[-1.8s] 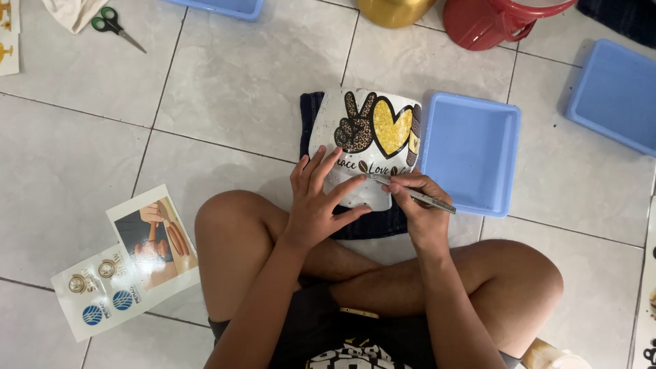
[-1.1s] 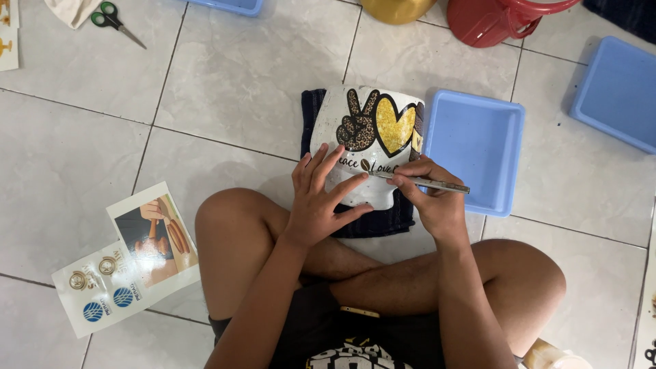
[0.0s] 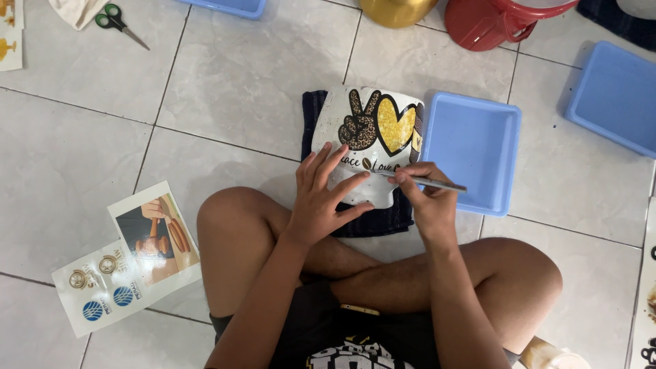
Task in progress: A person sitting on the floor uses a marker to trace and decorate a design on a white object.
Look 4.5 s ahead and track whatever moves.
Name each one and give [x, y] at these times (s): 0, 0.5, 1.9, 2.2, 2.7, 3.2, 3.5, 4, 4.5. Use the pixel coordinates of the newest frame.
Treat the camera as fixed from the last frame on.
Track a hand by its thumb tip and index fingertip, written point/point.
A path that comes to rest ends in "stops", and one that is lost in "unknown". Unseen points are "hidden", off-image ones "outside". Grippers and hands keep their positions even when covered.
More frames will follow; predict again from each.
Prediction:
slim silver craft knife: [419, 179] [421, 192] [410, 196] [411, 197] [411, 196] [412, 196] [414, 188] [421, 172] [422, 170]
left hand: [376, 204]/[370, 173] [376, 203]/[371, 165] [382, 199]/[377, 164] [385, 196]/[381, 163] [384, 197]/[380, 163] [382, 196]/[378, 162] stops
right hand: [397, 175]/[397, 172] [410, 182]/[409, 185] [402, 182]/[399, 180] [402, 181]/[400, 178] [401, 183]/[400, 179] [401, 183]/[400, 179] [397, 179]/[400, 176] [395, 171]/[400, 165] [401, 169]/[403, 164]

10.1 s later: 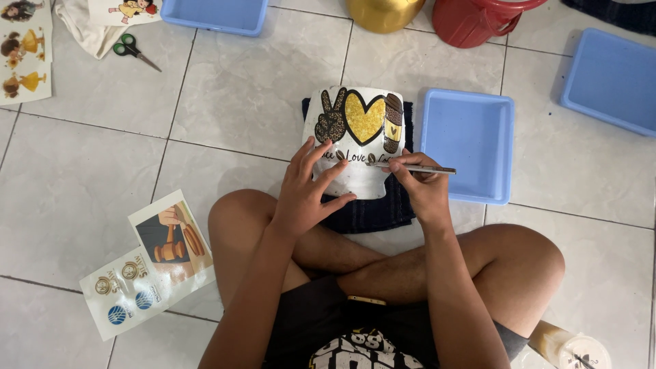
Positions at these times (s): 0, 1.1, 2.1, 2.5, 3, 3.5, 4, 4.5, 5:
slim silver craft knife: [412, 167] [406, 179] [402, 189] stops
left hand: [357, 195]/[348, 161] [358, 195]/[347, 161] [359, 194]/[350, 160] [359, 195]/[350, 161] [360, 193]/[350, 161] [364, 191]/[370, 168] [362, 193]/[365, 170] [365, 191]/[371, 168] [362, 193]/[357, 170]
right hand: [391, 165]/[392, 163] [391, 170]/[389, 170] [394, 179]/[389, 178] [393, 180]/[389, 178] [396, 178]/[391, 176] [400, 183]/[393, 179] stops

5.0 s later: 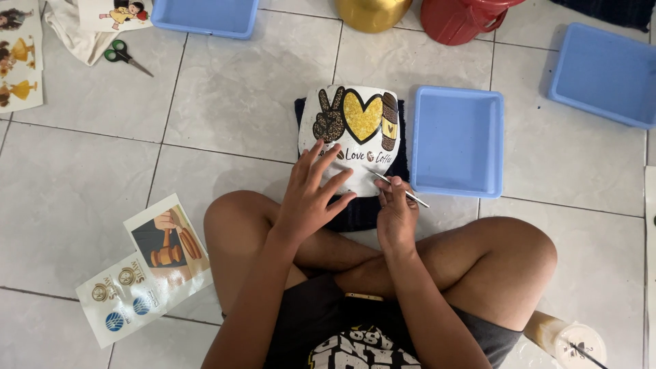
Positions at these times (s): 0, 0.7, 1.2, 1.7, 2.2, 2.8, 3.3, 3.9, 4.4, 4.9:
white pot with Peace Love Coffee decal: [350, 139] [350, 139] [350, 141] [353, 140] [354, 142] [376, 150] [376, 150] [376, 150] [376, 150] [389, 148]
slim silver craft knife: [399, 189] [401, 187] [415, 184] [410, 181] [419, 180] [531, 156] [562, 131] [561, 120] [547, 124] [525, 151]
left hand: [358, 192]/[352, 170] [340, 175]/[329, 165] [341, 163]/[338, 159] [344, 167]/[345, 167] [346, 168]/[345, 173] [387, 189]/[389, 193] outside outside outside [428, 122]/[405, 96]
right hand: [396, 180]/[390, 179] [389, 177]/[387, 177] [402, 171]/[398, 170] [396, 171]/[393, 170] [409, 171]/[404, 169] [528, 147]/[521, 144] [567, 121]/[555, 119] [565, 109]/[548, 112] [554, 114]/[535, 111] [532, 145]/[508, 132]

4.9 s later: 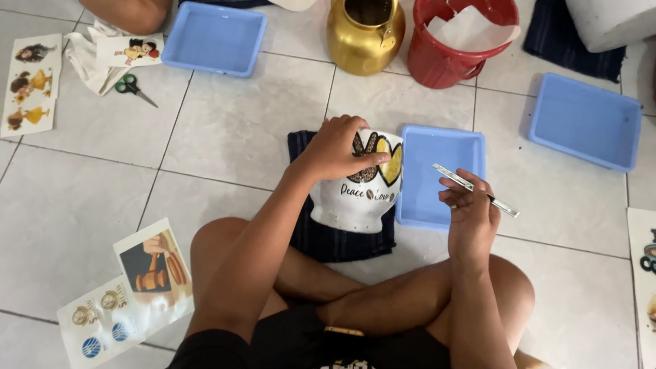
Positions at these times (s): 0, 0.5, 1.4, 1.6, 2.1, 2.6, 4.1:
white pot with Peace Love Coffee decal: [357, 179] [335, 175] stops
slim silver craft knife: [476, 191] [410, 226] [382, 210] [388, 199] [391, 206] [378, 208] [376, 205]
left hand: [384, 159]/[366, 132] [346, 184]/[323, 128] [329, 195]/[326, 114] [329, 194]/[327, 113] [329, 194]/[328, 116] [327, 194]/[326, 114] [321, 196]/[320, 111]
right hand: [481, 185]/[460, 171] [392, 213]/[392, 217] [352, 202]/[361, 203] [358, 195]/[365, 195] [366, 201]/[372, 199] [352, 206]/[360, 202] [353, 203]/[360, 201]

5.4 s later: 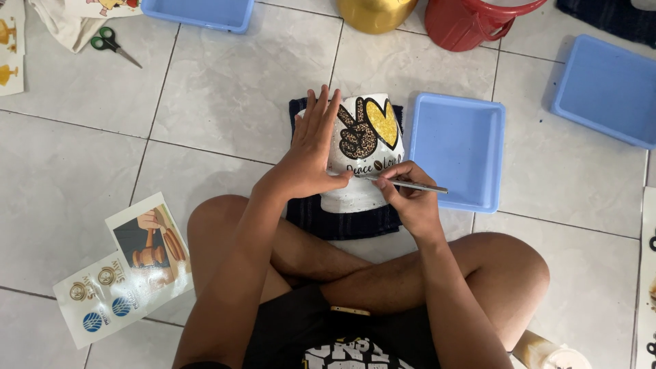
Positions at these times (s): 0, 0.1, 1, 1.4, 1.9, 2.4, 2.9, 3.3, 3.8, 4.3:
slim silver craft knife: [402, 183] [402, 183] [404, 181] [403, 179] [405, 177] [406, 172] [407, 168] [408, 166] [408, 165] [406, 161]
left hand: [346, 173]/[339, 89] [346, 174]/[339, 89] [346, 177]/[338, 87] [343, 178]/[334, 88] [340, 178]/[329, 88] [338, 178]/[326, 88] [337, 178]/[325, 89] stops
right hand: [377, 182]/[384, 180] [377, 182]/[384, 180] [380, 180]/[387, 177] [380, 179]/[387, 175] [382, 178]/[388, 176] [383, 176]/[389, 171] [385, 174]/[392, 169] [384, 174]/[392, 167] [380, 175]/[388, 164] [380, 171]/[386, 163]

